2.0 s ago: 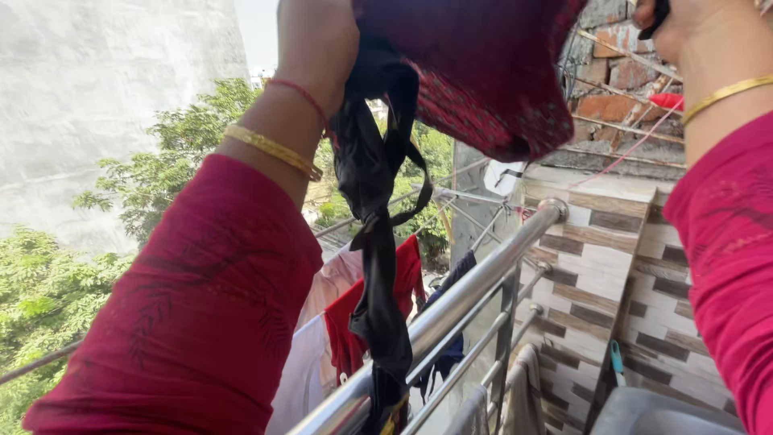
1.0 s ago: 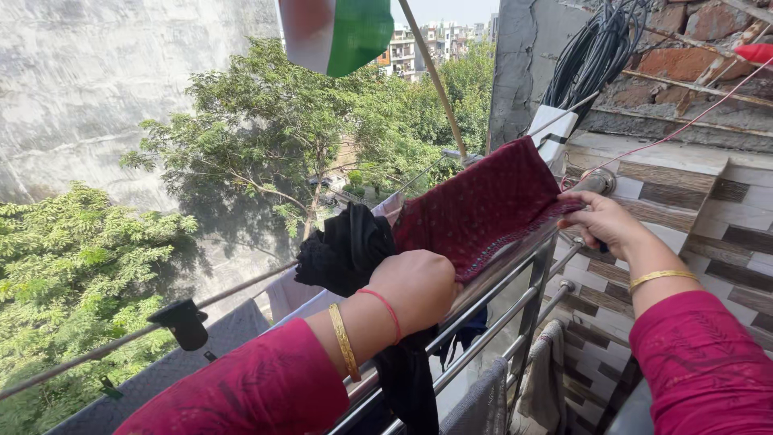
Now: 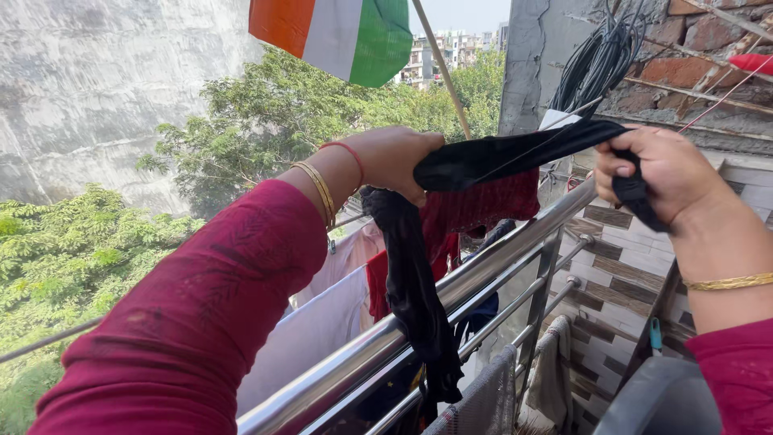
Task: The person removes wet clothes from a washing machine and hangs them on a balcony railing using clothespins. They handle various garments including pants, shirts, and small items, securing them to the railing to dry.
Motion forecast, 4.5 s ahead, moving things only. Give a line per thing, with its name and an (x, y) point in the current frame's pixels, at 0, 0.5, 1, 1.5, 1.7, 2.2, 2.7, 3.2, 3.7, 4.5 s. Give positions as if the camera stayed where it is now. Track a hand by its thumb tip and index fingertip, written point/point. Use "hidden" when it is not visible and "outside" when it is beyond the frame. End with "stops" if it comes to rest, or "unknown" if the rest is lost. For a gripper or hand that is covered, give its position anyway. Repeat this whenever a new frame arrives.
black bra: (423, 211) (477, 121) (472, 180) (503, 220) (512, 227) (508, 246) (509, 250) (514, 259) (500, 331) (500, 331)
slim dark clothespin: hidden hidden hidden hidden hidden (530, 176) (503, 137) (492, 170) (477, 173) hidden
left hand: (418, 201)/(424, 157) (457, 46)/(464, 65) (425, 65)/(430, 78) (412, 143)/(407, 141) (470, 177)/(461, 170) (478, 195)/(461, 195) (473, 197)/(464, 196) (476, 192)/(474, 191) (541, 207)/(537, 201) outside
right hand: (610, 137)/(602, 150) (630, 97)/(597, 110) (484, 148)/(483, 162) (513, 144)/(507, 151) (522, 144)/(521, 154) (517, 150)/(516, 146) (500, 147)/(496, 126) (485, 179)/(480, 173) (585, 252)/(588, 206) outside

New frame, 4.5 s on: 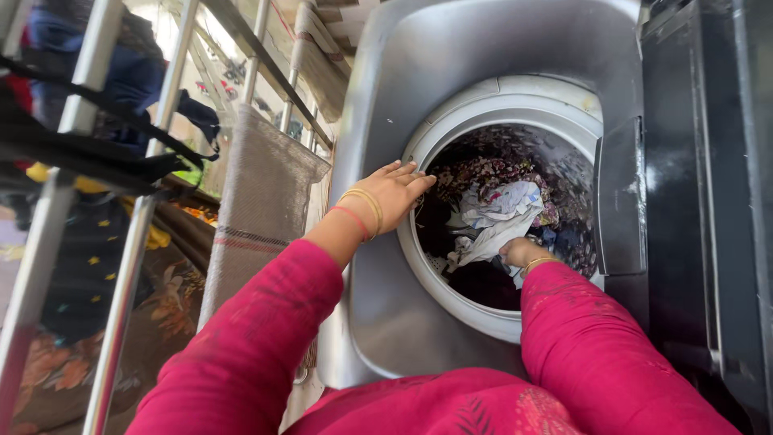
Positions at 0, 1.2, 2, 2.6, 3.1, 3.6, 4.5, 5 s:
purple boxer shorts: hidden (467, 255) (465, 240) (459, 208) (452, 165) (106, 291) outside outside
brown boxer shorts: hidden hidden hidden (402, 186) (201, 423) outside outside outside
left hand: (413, 200)/(429, 177) (400, 197)/(412, 183) (403, 194)/(414, 181) (425, 213)/(406, 135) (43, 363)/(102, 265) outside outside outside
right hand: (503, 256)/(499, 247) (466, 290)/(459, 284) (408, 220)/(404, 218) (433, 164)/(421, 166) outside outside outside unknown

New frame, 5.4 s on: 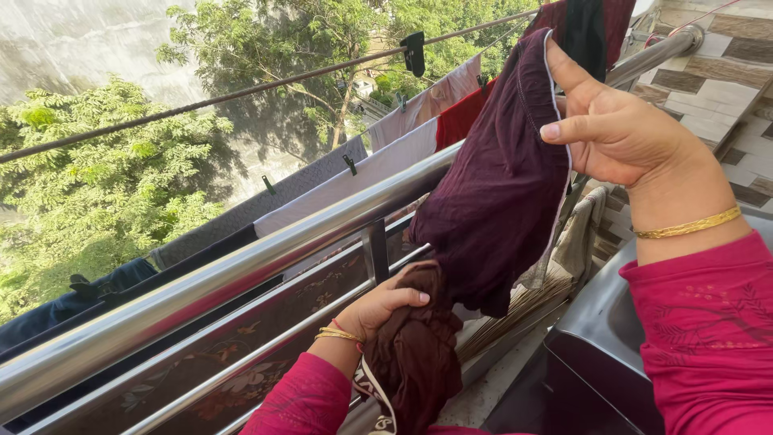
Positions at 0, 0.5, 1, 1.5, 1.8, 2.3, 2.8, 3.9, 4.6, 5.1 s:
purple boxer shorts: (501, 187) (533, 179) (453, 206) (413, 198) (435, 174) (481, 123) (490, 125) (372, 54) (403, 147) (405, 165)
brown boxer shorts: (411, 356) (471, 323) (342, 246) (298, 230) (324, 203) (366, 211) (376, 203) outside (260, 258) (377, 264)
wide black clothespin: (415, 53) (415, 53) (415, 53) (441, 49) outside outside outside hidden outside (480, 111)
dark green clothespin: hidden hidden hidden (410, 61) (485, 9) hidden hidden hidden (484, 32) hidden
left hand: (422, 298)/(438, 269) (463, 259)/(476, 246) (311, 171)/(316, 150) (247, 161)/(241, 129) (278, 152)/(258, 106) (309, 142)/(309, 99) (328, 141)/(319, 91) outside (228, 132)/(261, 125) (337, 178)/(372, 173)
right hand: (550, 137)/(527, 40) (568, 126)/(534, 32) (477, 83)/(470, 81) (416, 80)/(411, 85) (495, 15)/(476, 22) outside outside outside (483, 32)/(478, 24) (454, 135)/(449, 126)

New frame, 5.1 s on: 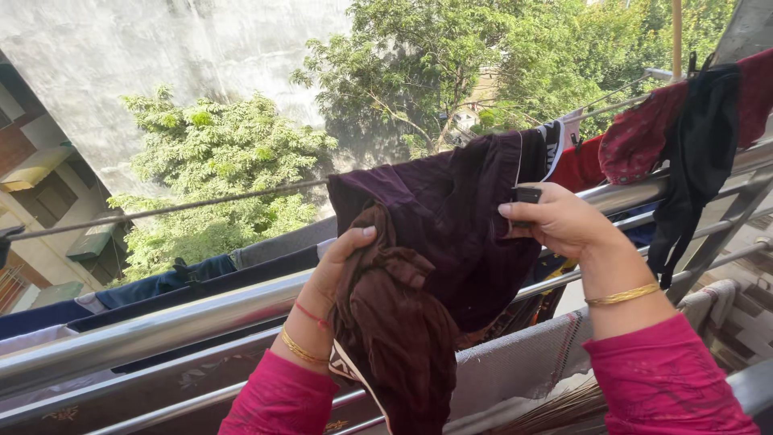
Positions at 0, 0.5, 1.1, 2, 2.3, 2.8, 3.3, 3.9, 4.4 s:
purple boxer shorts: (447, 230) (528, 235) (450, 232) (495, 212) (504, 207) (534, 189) (485, 227) stops
brown boxer shorts: (393, 332) (397, 334) (374, 339) (371, 296) (371, 273) (376, 227) (364, 263) (387, 238) (364, 310)
wide black clothespin: (525, 199) (686, 140) (554, 150) (607, 150) (592, 125) (662, 93) (475, 122) (528, 60) (458, 141)
dark green clothespin: hidden hidden hidden hidden hidden hidden hidden (526, 92) (472, 168)
left hand: (370, 234)/(408, 233) (388, 258)/(408, 234) (377, 272)/(383, 245) (365, 220)/(374, 182) (385, 198)/(392, 181) (351, 131)/(365, 115) (313, 175)/(338, 149) (280, 241)/(294, 196) (366, 201)/(372, 166)
right hand: (514, 201)/(511, 190) (660, 149)/(643, 132) (526, 152)/(531, 160) (588, 125)/(589, 133) (569, 127)/(574, 118) (613, 93)/(628, 91) (454, 143)/(446, 133) (499, 77)/(486, 70) (443, 171)/(415, 155)

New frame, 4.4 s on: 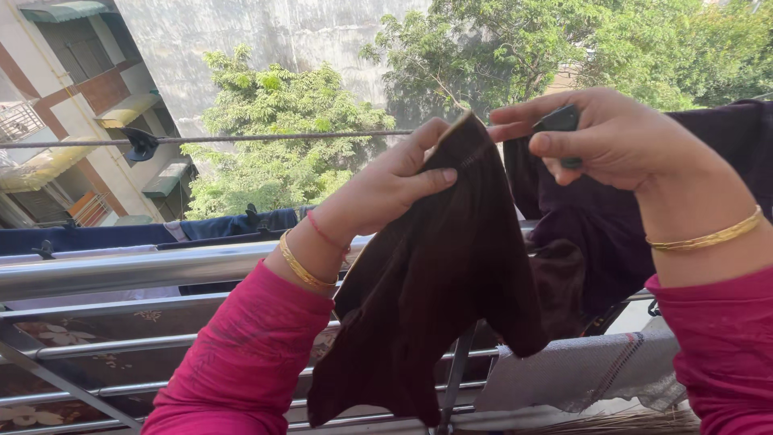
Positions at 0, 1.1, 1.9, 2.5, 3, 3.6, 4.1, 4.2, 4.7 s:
brown boxer shorts: (429, 278) (397, 242) (435, 161) (390, 194) (364, 170) (390, 149) (408, 204) (399, 210) (379, 211)
wide black clothespin: (559, 123) (490, 272) (534, 142) (571, 35) hidden hidden (428, 95) (396, 110) (382, 115)
dark green clothespin: (569, 155) hidden hidden hidden hidden hidden (468, 105) (439, 100) hidden
left hand: (452, 171)/(462, 136) (412, 92)/(430, 70) (311, 76)/(318, 38) (288, 58)/(300, 61) (244, 7)/outside (245, 23)/outside (326, 156)/(314, 144) (325, 151)/(312, 142) (318, 142)/(306, 142)
right hand: (536, 153)/(506, 132) (463, 289)/(473, 270) outside (536, 41)/(540, 60) (535, 100)/(546, 114) (535, 59)/(548, 60) (438, 112)/(446, 90) (417, 110)/(424, 93) (398, 127)/(393, 116)

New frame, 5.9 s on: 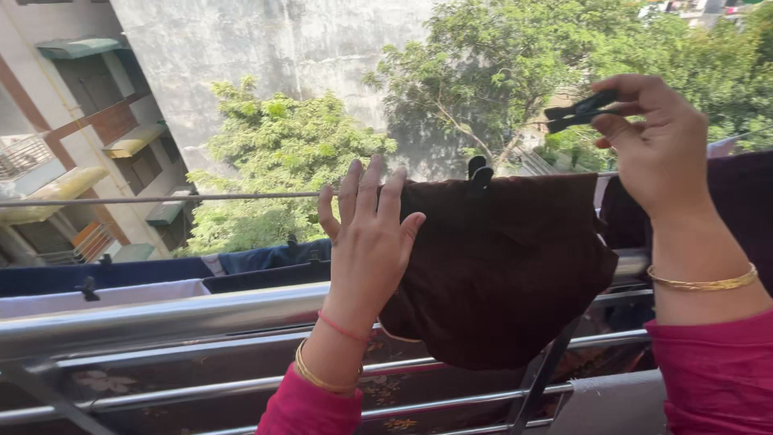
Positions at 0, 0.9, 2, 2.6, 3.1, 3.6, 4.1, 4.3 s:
dark green clothespin: (580, 111) (695, 136) (695, 136) hidden hidden hidden hidden hidden
left hand: (424, 217)/(404, 178) (450, 247)/(426, 220) outside outside outside outside outside outside
right hand: (596, 117)/(598, 91) (695, 208)/(724, 204) outside outside outside outside outside outside

